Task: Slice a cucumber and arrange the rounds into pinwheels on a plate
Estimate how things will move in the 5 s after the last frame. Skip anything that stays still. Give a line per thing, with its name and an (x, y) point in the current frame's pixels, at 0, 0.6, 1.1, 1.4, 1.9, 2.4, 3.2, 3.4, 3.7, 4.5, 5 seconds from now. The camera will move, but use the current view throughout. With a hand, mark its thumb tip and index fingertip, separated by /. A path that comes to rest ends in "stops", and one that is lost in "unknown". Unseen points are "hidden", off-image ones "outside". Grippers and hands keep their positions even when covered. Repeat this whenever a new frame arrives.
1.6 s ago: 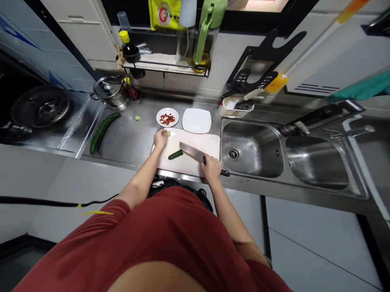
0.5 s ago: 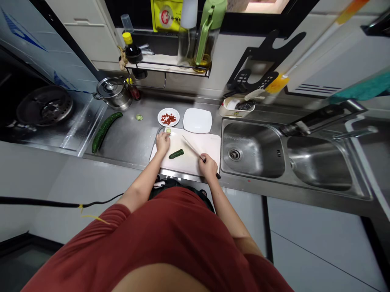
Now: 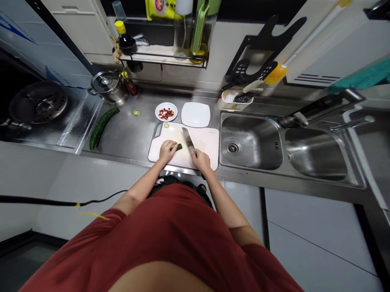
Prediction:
kitchen knife with black handle: (190, 144) (185, 146) (185, 147) (186, 152) (185, 150) (184, 147) (184, 146) (183, 147) (182, 143) (181, 144) (182, 148)
right hand: (193, 153)/(194, 154) (189, 155)/(190, 155) (190, 157)/(190, 156) (192, 162)/(192, 162) (190, 159)/(190, 158) (189, 156)/(188, 156) (187, 155)/(187, 155) (188, 157)/(188, 157) (186, 152)/(185, 151) (186, 152)/(185, 152) (188, 157)/(187, 157)

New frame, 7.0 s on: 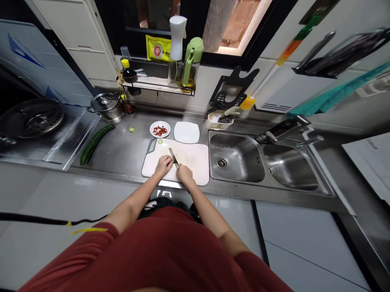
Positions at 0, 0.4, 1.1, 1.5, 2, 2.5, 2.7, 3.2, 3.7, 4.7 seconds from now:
kitchen knife with black handle: (175, 160) (179, 168) (187, 166) (191, 165) (191, 168) (192, 168) (193, 167) (193, 166) (192, 165) (182, 161)
thin cucumber round: hidden hidden hidden (185, 157) (181, 158) (163, 144) stops
left hand: (173, 161)/(174, 161) (173, 161)/(174, 161) (171, 158)/(171, 155) (177, 151)/(177, 148) (181, 156)/(181, 155) (161, 145)/(161, 143) (159, 142)/(160, 140) (160, 142)/(162, 141) (158, 143)/(159, 141) (173, 163)/(173, 160)
right hand: (180, 169)/(179, 168) (184, 178)/(183, 177) (192, 175)/(191, 173) (195, 172)/(195, 163) (195, 176)/(195, 167) (200, 178)/(200, 170) (200, 177)/(200, 170) (201, 175)/(200, 170) (199, 173)/(199, 170) (185, 170)/(186, 168)

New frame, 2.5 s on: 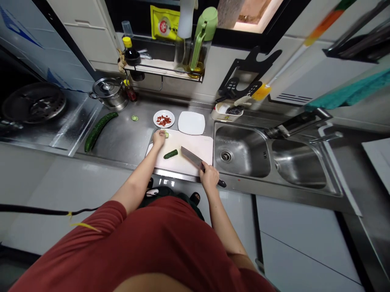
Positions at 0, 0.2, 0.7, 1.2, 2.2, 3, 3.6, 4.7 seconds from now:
kitchen knife with black handle: (195, 160) (196, 160) (196, 158) (195, 157) (185, 153) (183, 154) (179, 154) (177, 150)
left hand: (164, 136)/(165, 133) (163, 133)/(164, 130) (163, 132)/(165, 131) (161, 133)/(163, 131) (176, 154)/(176, 151) (174, 152)/(175, 149) stops
right hand: (202, 170)/(203, 162) (203, 170)/(203, 163) (203, 167)/(203, 162) (202, 165)/(202, 162) (188, 162)/(188, 160) (187, 164)/(187, 162) (184, 165)/(184, 163) (184, 163)/(181, 162)

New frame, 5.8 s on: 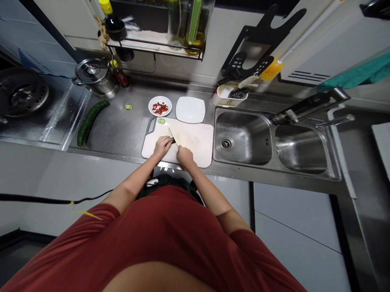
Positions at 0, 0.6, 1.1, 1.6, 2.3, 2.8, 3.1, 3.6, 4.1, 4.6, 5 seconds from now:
kitchen knife with black handle: (174, 140) (175, 140) (176, 142) (176, 142) (177, 146) (174, 140) (177, 147) (174, 139) (179, 149) (181, 151) (184, 149)
right hand: (181, 152)/(178, 151) (181, 151)/(179, 151) (182, 153)/(180, 153) (181, 153)/(180, 153) (183, 156)/(181, 155) (181, 151)/(178, 150) (184, 158)/(182, 157) (180, 150)/(178, 149) (185, 159)/(183, 158) (187, 162)/(185, 161) (190, 161)/(189, 159)

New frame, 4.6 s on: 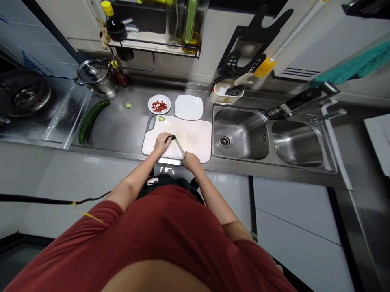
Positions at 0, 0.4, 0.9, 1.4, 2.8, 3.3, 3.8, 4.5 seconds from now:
kitchen knife with black handle: (180, 148) (184, 145) (188, 144) (190, 149) (194, 143) (193, 140) (185, 136) (177, 139)
thin cucumber round: hidden hidden (186, 137) (183, 138) (166, 118) stops
left hand: (171, 138)/(173, 136) (169, 136)/(171, 136) (179, 134)/(179, 128) (186, 139)/(186, 138) (163, 119)/(165, 119) (156, 118)/(156, 117) (168, 135)/(168, 134) (172, 138)/(173, 137)
right hand: (187, 158)/(185, 157) (190, 156)/(189, 155) (191, 154)/(195, 146) (192, 156)/(195, 147) (198, 153)/(201, 147) (197, 150)/(199, 147) (188, 145)/(189, 144) (182, 148)/(182, 148)

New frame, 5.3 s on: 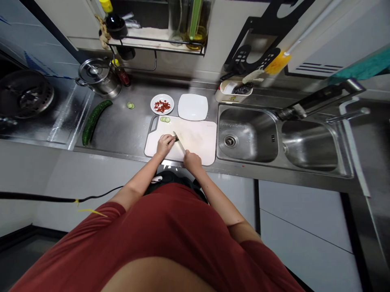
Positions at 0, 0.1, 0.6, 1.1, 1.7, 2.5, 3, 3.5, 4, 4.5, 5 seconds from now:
right hand: (187, 156)/(186, 155) (187, 155)/(186, 155) (185, 151)/(183, 151) (187, 154)/(185, 153) (185, 150)/(182, 150) (185, 150)/(183, 150) (185, 150)/(182, 150) (185, 150)/(183, 150) (185, 150)/(182, 149) (184, 149)/(181, 148) (188, 155)/(186, 155)

